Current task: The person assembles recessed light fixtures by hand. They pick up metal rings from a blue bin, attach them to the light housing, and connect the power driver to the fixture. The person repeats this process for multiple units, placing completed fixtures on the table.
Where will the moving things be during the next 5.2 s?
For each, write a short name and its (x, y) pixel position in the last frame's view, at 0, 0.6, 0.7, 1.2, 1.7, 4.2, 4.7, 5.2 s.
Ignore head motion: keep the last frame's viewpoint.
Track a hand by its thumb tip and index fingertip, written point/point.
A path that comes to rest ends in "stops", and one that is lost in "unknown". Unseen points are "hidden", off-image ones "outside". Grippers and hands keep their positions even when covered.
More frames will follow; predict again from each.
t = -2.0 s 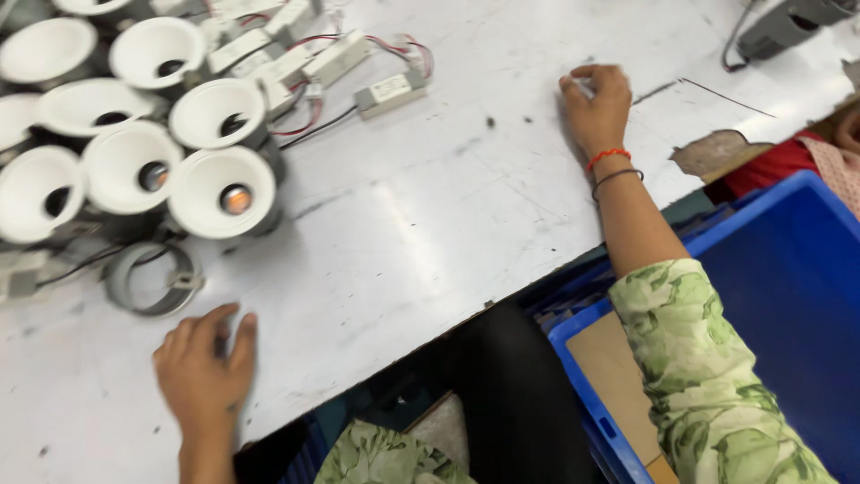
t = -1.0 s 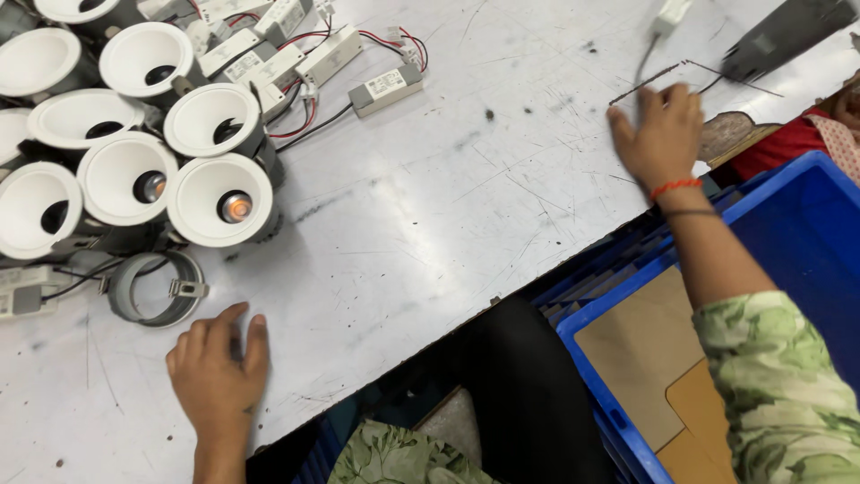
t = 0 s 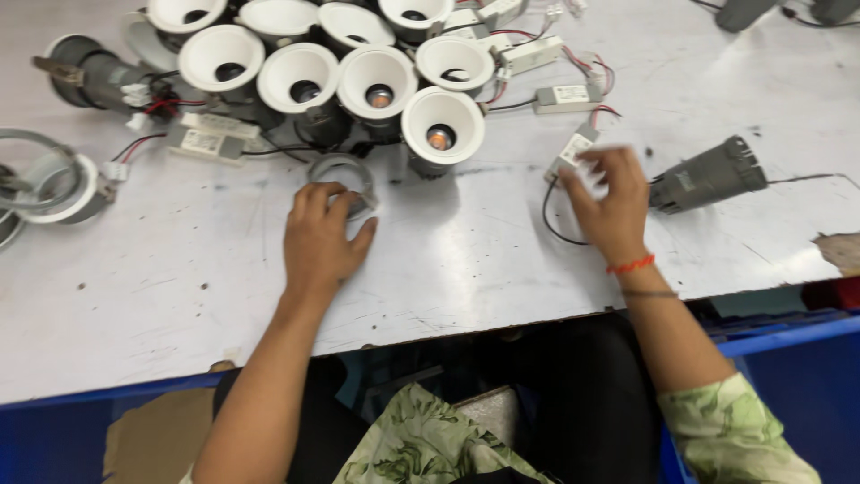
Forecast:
dark grey cylindrical light housing: (707, 176) (707, 176) (707, 176) (770, 150) outside outside stops
white and grey power driver: (572, 155) (582, 153) (582, 152) (689, 156) (827, 144) outside stops
grey light housing with white reflector: hidden hidden (742, 10) (742, 10) (742, 10) (773, 17) (818, 160) (744, 196)
white and grey power driver: hidden hidden hidden outside outside hidden (668, 27) (680, 71)
left hand: (372, 223)/(355, 198) (383, 248)/(363, 214) (378, 250)/(358, 218) (362, 236)/(343, 220) (354, 237)/(333, 220) (360, 235)/(336, 219) (385, 219)/(363, 205) (411, 225)/(391, 201)
right hand: (559, 175)/(577, 163) (548, 182)/(558, 168) (549, 185)/(556, 167) (650, 185)/(661, 168) (789, 160)/(802, 148) (759, 37)/(784, 17) (793, 191)/(824, 177) (717, 129)/(733, 116)

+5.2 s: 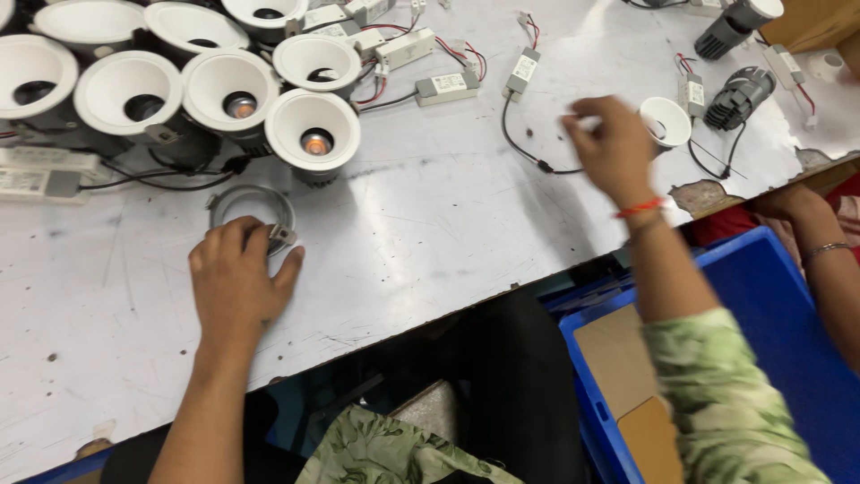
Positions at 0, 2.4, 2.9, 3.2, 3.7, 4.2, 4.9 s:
grey metal ring with spring clips: (253, 216) (253, 216) (253, 216) (253, 216) (256, 215) (207, 249) (351, 258)
white and grey power driver: (521, 73) (423, 256) (423, 254) (415, 247) (357, 266) (367, 249) (376, 263)
right hand: (560, 122)/(571, 109) (423, 268)/(422, 239) (424, 267)/(424, 240) (414, 261)/(413, 234) (363, 282)/(354, 250) (370, 267)/(368, 238) (366, 286)/(371, 227)

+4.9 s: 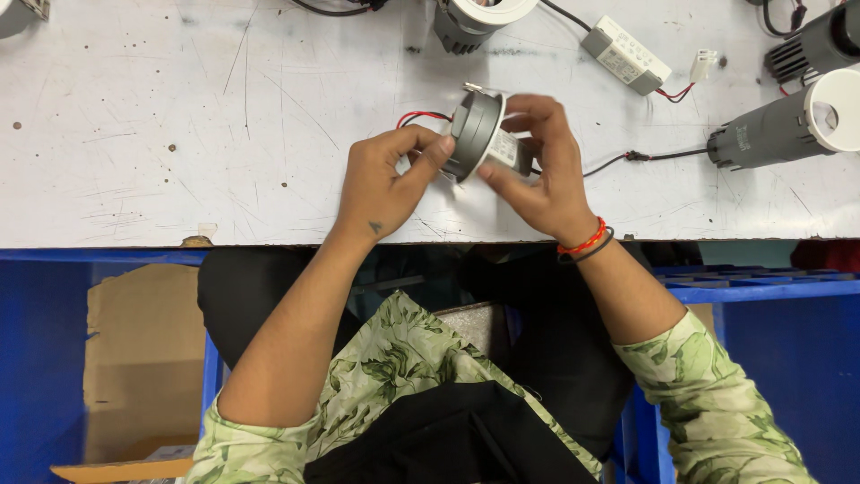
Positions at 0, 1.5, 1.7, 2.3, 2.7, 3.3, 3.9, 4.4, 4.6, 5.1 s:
grey metal ring with spring clips: (476, 134) (467, 139) (467, 139) (459, 135) (468, 151) (463, 148) (470, 168) (471, 186) (485, 174) (485, 149)
grey light housing with white reflector: (786, 128) (786, 128) (597, 105) (580, 117) (504, 171) (498, 182) (488, 178) (481, 170) (485, 168) (480, 133)
white and grey power driver: (504, 148) (243, 126) (130, 94) stops
left hand: (451, 145)/(450, 157) (174, 65)/(99, 57) (229, 70)/(102, 30) (485, 198)/(451, 82) (500, 205)/(474, 105) (487, 197)/(477, 116) (507, 213)/(477, 136) (512, 230)/(454, 123) (499, 212)/(454, 103) (457, 165)/(446, 118)
right hand: (478, 173)/(511, 105) (551, 131)/(605, 79) (561, 117)/(625, 58) (523, 143)/(608, 89) (457, 207)/(511, 146) (448, 214)/(486, 168) (453, 227)/(500, 143) (499, 181)/(502, 130) (501, 165)/(508, 125) (510, 144)/(516, 109)

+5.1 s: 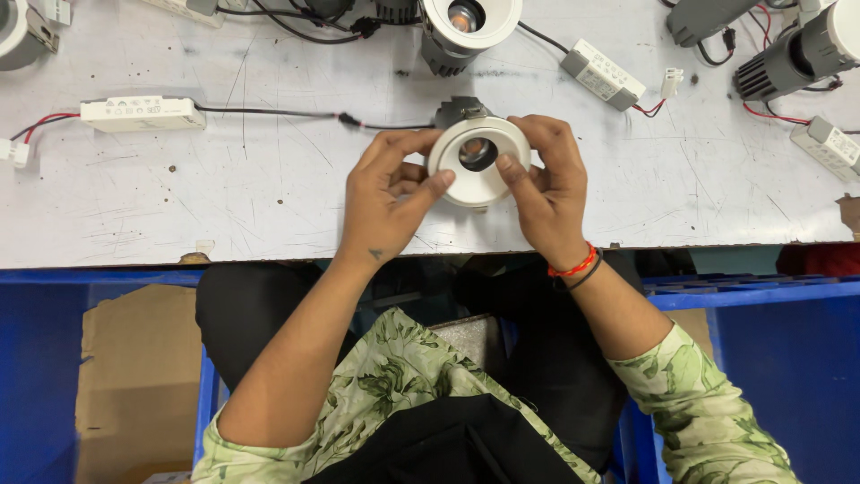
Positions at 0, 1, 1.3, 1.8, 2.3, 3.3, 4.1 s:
grey metal ring with spring clips: (478, 163) (462, 156) (463, 157) (475, 134) (462, 137) (461, 156) (521, 117)
grey light housing with white reflector: (473, 148) (455, 129) (454, 131) (467, 120) (457, 124) (453, 136) (509, 120)
left hand: (451, 178)/(439, 134) (443, 167)/(438, 147) (441, 162)/(431, 152) (449, 166)/(432, 133) (445, 170)/(418, 155) (437, 157)/(435, 143) (344, 138)/(289, 84)
right hand: (502, 157)/(507, 124) (491, 169)/(488, 140) (495, 162)/(493, 138) (508, 150)/(517, 130) (477, 168)/(504, 107) (486, 161)/(487, 136) (566, 126)/(564, 105)

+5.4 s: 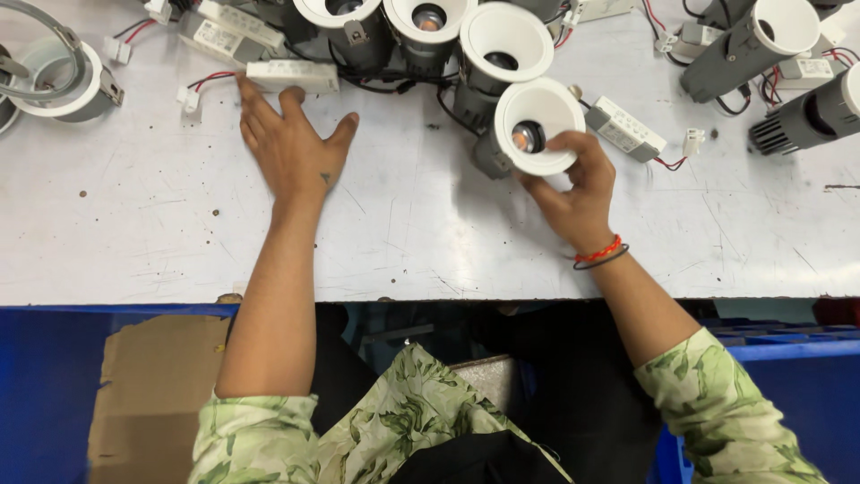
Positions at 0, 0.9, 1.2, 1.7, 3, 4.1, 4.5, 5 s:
grey metal ring with spring clips: (537, 128) (605, 116) (586, 106) (579, 68) (590, 33) stops
grey light housing with white reflector: (528, 132) (580, 132) (575, 115) (571, 79) (581, 49) stops
grey metal ring with spring clips: (32, 54) (32, 54) (32, 54) (32, 54) outside (124, 90) (384, 157) (456, 190)
white and grey power driver: (625, 129) (625, 129) (625, 129) (625, 129) (625, 129) (625, 129) (625, 119) (590, 98)
left hand: (360, 111)/(298, 79) (413, 163)/(386, 115) (461, 193)/(444, 136) (471, 201)/(460, 155) (151, 77)/outside (165, 55)/(135, 38) (414, 180)/(410, 165) (470, 231)/(451, 226)
right hand: (518, 171)/(546, 144) (582, 153)/(612, 133) (586, 147)/(611, 116) (522, 148)/(543, 127) (534, 144)/(538, 136) (560, 130)/(565, 129) (633, 121)/(666, 100) (587, 88)/(601, 69)

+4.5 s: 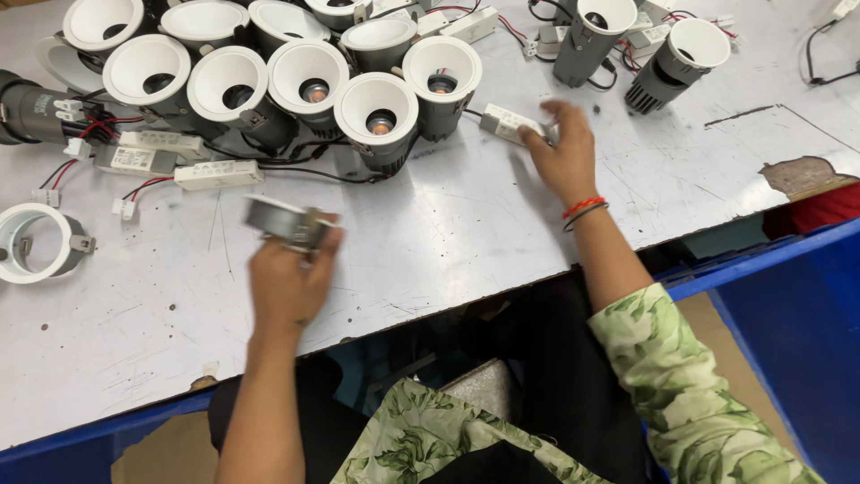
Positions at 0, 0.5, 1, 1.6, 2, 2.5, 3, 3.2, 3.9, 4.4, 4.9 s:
grey metal ring with spring clips: (288, 223) (371, 233) (378, 238) (372, 236) (367, 240) (303, 226) (317, 223) (321, 227) (319, 224) (358, 226) (415, 232)
white and grey power driver: (513, 126) (480, 117) (497, 110) stops
grey light housing with white reflector: (591, 39) (591, 39) (591, 39) (595, 49) (568, 140) stops
white and grey power driver: hidden hidden hidden hidden (582, 79) (574, 91) (591, 102) (598, 131) (588, 122) (613, 152) (435, 230)
left hand: (339, 232)/(334, 219) (407, 262)/(391, 262) (416, 259)/(405, 248) (417, 258)/(402, 240) (413, 267)/(394, 244) (338, 246)/(308, 243) (358, 238)/(318, 228) (352, 232)/(308, 220) (347, 226)/(307, 211) (333, 197)/(338, 198) (431, 235)/(402, 201)
right hand: (522, 126)/(541, 102) (476, 110)/(483, 90) (497, 70)/(503, 47) (553, 115)/(574, 100) (539, 202)/(542, 196) (552, 133)/(563, 124) (585, 145)/(587, 142) (596, 167)/(603, 173) (589, 137)/(608, 111) (590, 193)/(622, 173) (433, 262)/(430, 238)

